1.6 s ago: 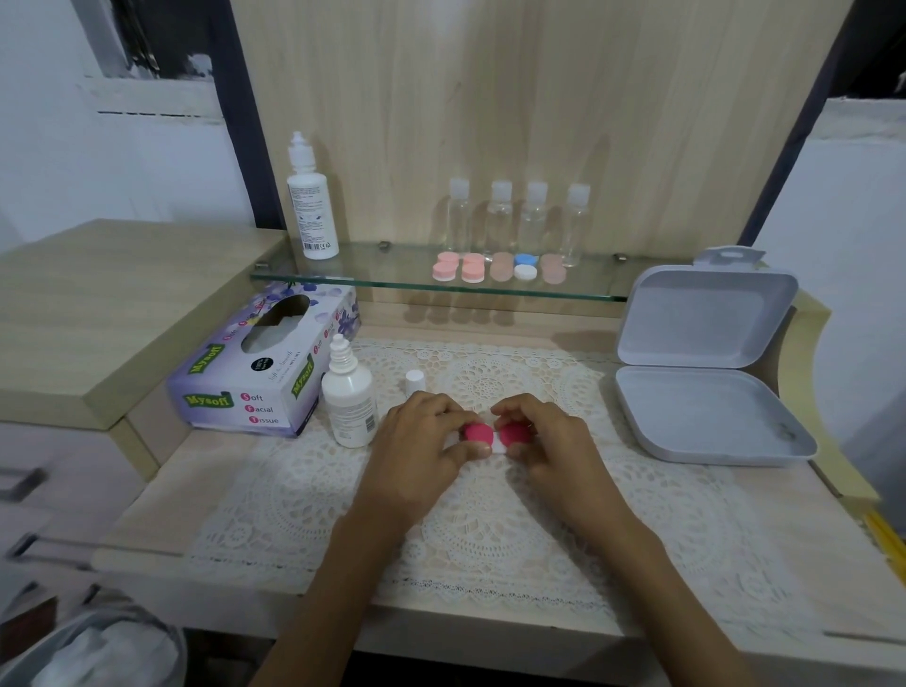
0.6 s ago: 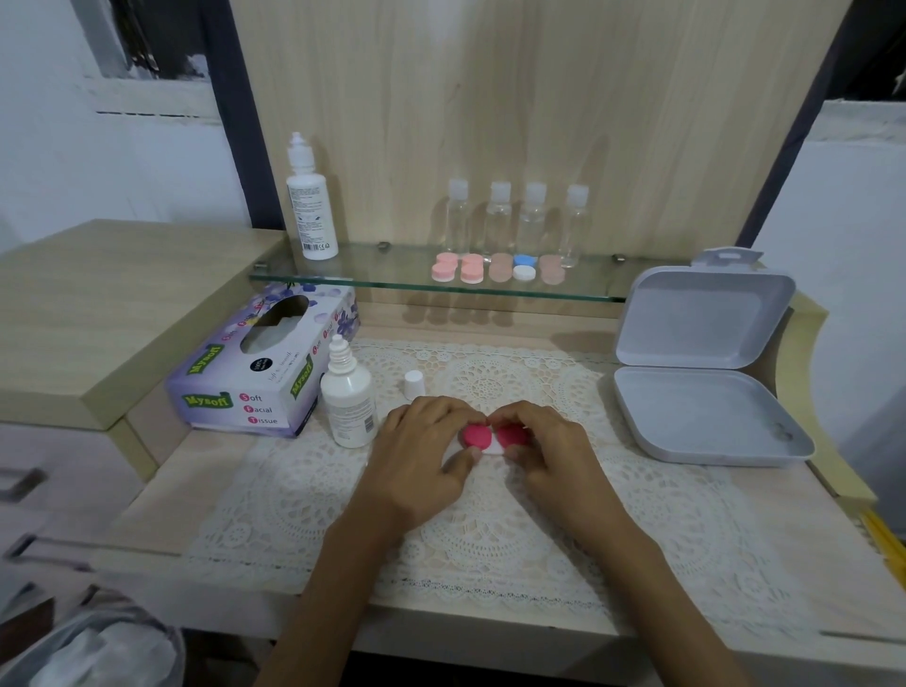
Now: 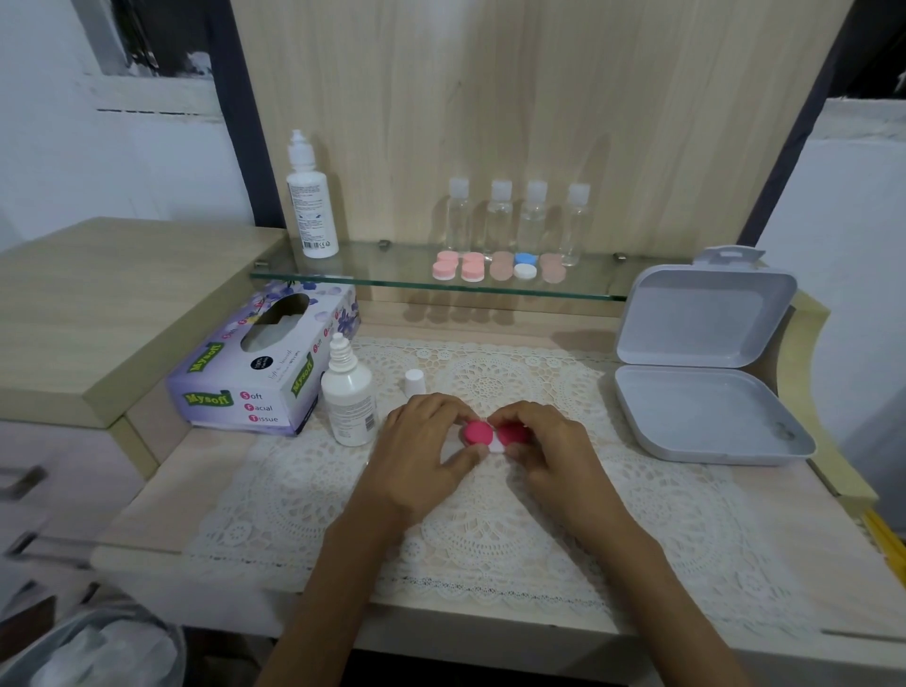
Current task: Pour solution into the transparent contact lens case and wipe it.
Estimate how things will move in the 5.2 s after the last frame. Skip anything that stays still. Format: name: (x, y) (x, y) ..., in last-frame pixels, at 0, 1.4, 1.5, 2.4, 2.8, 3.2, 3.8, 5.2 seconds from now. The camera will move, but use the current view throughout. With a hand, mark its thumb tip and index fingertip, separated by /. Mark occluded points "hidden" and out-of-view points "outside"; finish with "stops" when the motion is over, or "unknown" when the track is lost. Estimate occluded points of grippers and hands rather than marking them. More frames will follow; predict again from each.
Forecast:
dark pink lens case cap: (478, 433) (478, 431) (479, 431) (479, 430) (464, 411) (454, 415) hidden hidden
left hand: (486, 442)/(480, 417) (487, 436)/(479, 418) (488, 437)/(479, 419) (488, 434)/(483, 414) (468, 413)/(465, 396) (455, 416)/(455, 386) (491, 432)/(490, 414) (488, 433)/(490, 416)
right hand: (516, 453)/(486, 428) (518, 450)/(488, 415) (517, 450)/(490, 415) (519, 452)/(488, 418) (518, 453)/(489, 420) (518, 454)/(490, 420) (517, 451)/(487, 421) (495, 440)/(497, 425)

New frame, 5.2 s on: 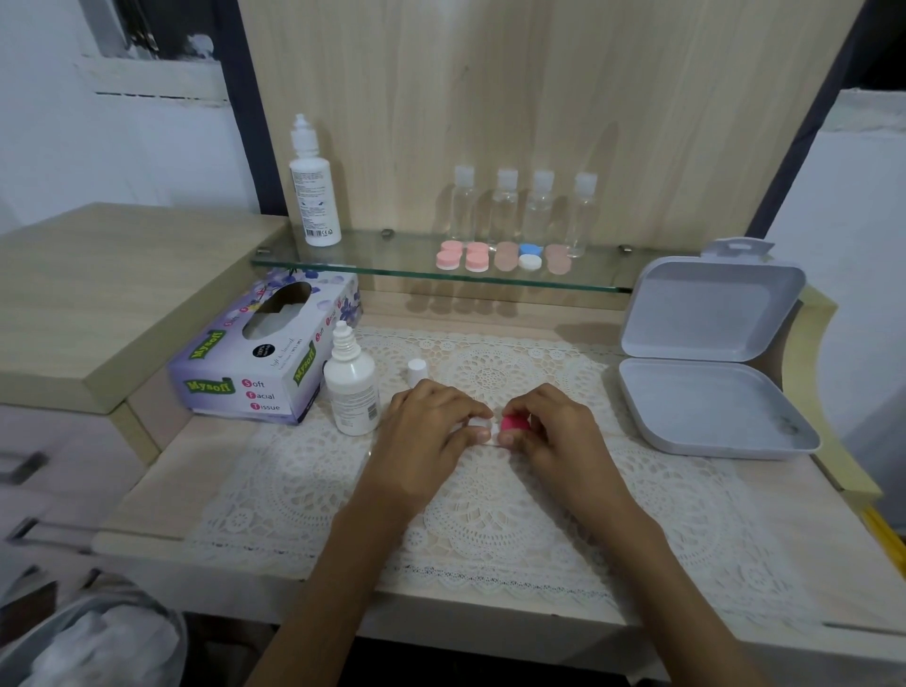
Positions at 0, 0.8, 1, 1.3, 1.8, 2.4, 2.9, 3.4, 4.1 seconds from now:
dark pink lens case cap: (515, 424) (512, 426) (514, 427) (514, 428) (513, 426) (513, 426) (514, 426) (515, 422) (527, 406)
right hand: (497, 431)/(499, 416) (503, 435)/(493, 419) (515, 438)/(491, 420) (494, 435)/(499, 394) (515, 437)/(501, 394) (511, 432)/(502, 392) (498, 430)/(505, 390) (502, 423)/(501, 394) (527, 413)/(517, 405)

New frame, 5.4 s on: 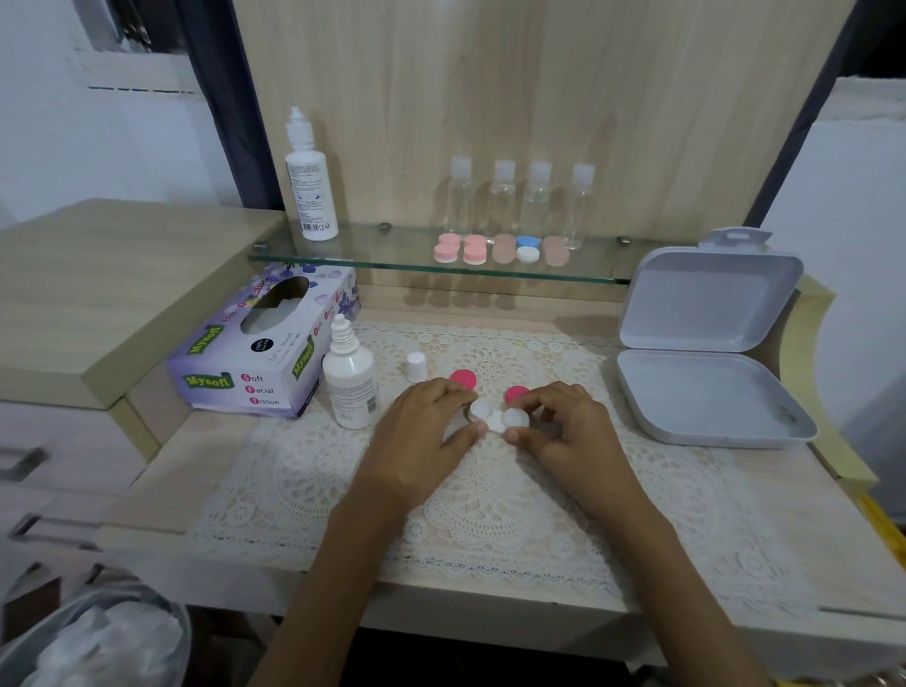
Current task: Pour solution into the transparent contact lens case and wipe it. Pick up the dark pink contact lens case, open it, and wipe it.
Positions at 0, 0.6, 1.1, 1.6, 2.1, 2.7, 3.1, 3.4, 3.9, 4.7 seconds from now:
white contact lens case base: (498, 416) (504, 409) (548, 399) (629, 383) (669, 383) (665, 383) (663, 383) (666, 376) (546, 407) (511, 430)
left hand: (484, 418)/(477, 386) (482, 415)/(479, 371) (484, 415)/(477, 372) (483, 415)/(477, 371) (485, 414)/(481, 371) (484, 417)/(480, 372) (484, 419)/(480, 373) (485, 419)/(479, 373) (482, 419)/(477, 375) (446, 366)/(474, 346)
right hand: (501, 431)/(507, 408) (509, 425)/(513, 405) (552, 413)/(561, 396) (626, 393)/(642, 382) (666, 394)/(680, 381) (675, 407)/(668, 379) (675, 405)/(667, 379) (665, 398)/(676, 369) (562, 416)/(561, 396) (522, 438)/(519, 417)

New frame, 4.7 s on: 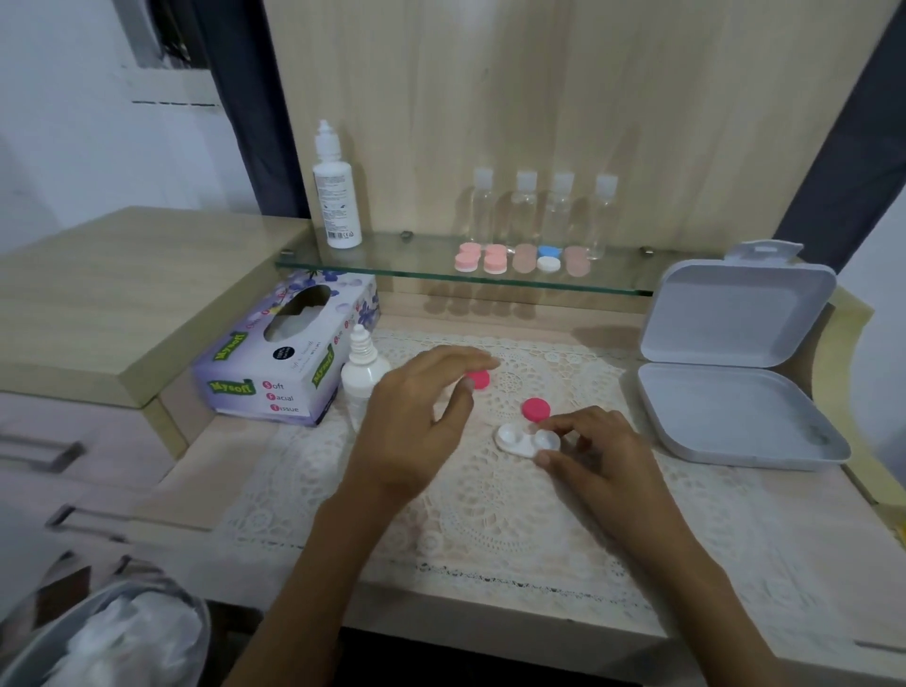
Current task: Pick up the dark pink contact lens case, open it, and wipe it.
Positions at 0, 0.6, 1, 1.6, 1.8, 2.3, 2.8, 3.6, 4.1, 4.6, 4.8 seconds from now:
white tissue: hidden hidden hidden hidden hidden (307, 305) (310, 302) (292, 279) (268, 191) (526, 393) (521, 423)
left hand: (463, 375)/(492, 355) (296, 317)/(315, 302) (302, 321)/(318, 311) (308, 317)/(309, 320) (307, 312)/(308, 315) (298, 282)/(302, 289) (304, 272)/(313, 283) (276, 267)/(269, 257) (242, 192)/(248, 208) (492, 380)/(512, 374) (491, 412)/(503, 416)

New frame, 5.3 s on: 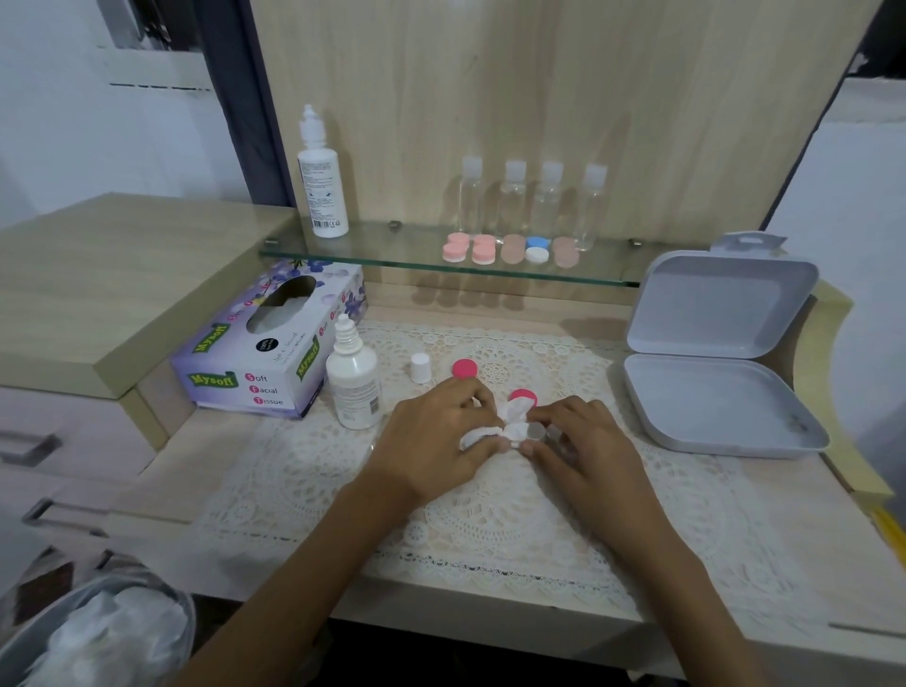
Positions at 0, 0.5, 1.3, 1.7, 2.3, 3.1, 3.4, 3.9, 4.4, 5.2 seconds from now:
white tissue: (503, 424) (503, 425) (474, 406) (485, 414) (485, 417) (500, 412) (498, 422) (490, 431) (494, 428) (507, 422)
left hand: (514, 440)/(501, 434) (513, 444)/(499, 431) (485, 400)/(482, 401) (511, 421)/(512, 412) (506, 445)/(501, 418) (485, 393)/(506, 402) (498, 425)/(511, 401) (499, 424)/(492, 426) (504, 433)/(496, 427) (505, 422)/(504, 419)

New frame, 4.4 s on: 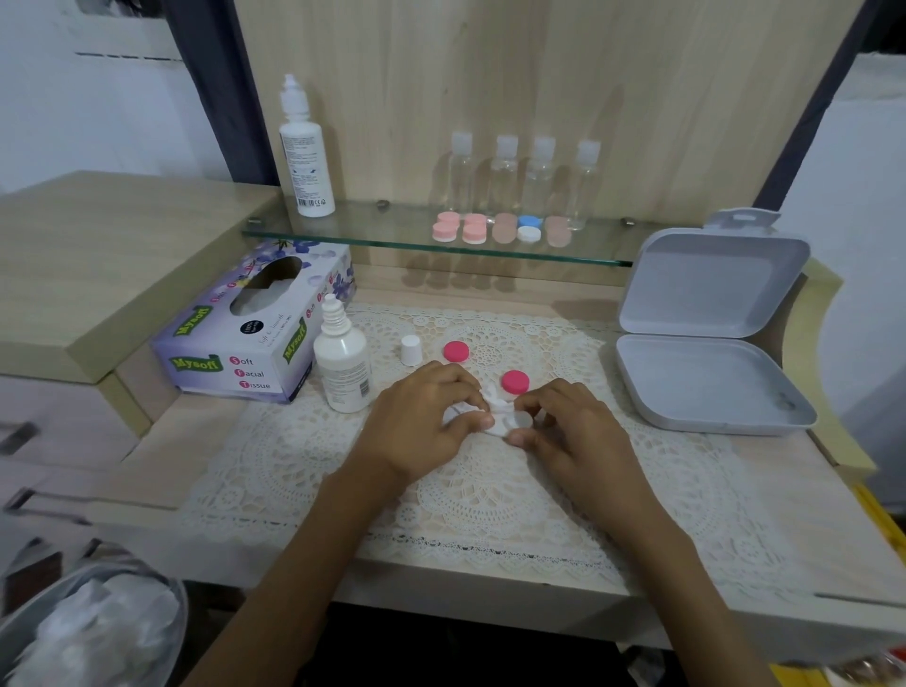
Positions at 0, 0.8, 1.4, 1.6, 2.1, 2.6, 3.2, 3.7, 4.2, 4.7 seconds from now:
white tissue: (486, 409) (499, 403) (497, 426) (495, 426) (478, 404) (501, 401) (511, 381) stops
left hand: (496, 414)/(488, 409) (497, 402)/(496, 400) (492, 433)/(496, 426) (488, 436)/(487, 434) (499, 403)/(496, 394) (509, 416)/(496, 375) (501, 432)/(497, 400) stops
right hand: (506, 432)/(513, 409) (505, 431)/(510, 411) (521, 432)/(507, 410) (518, 433)/(506, 407) (503, 421)/(507, 396) (545, 396)/(543, 390) (521, 414)/(522, 405) (514, 429)/(513, 413) stops

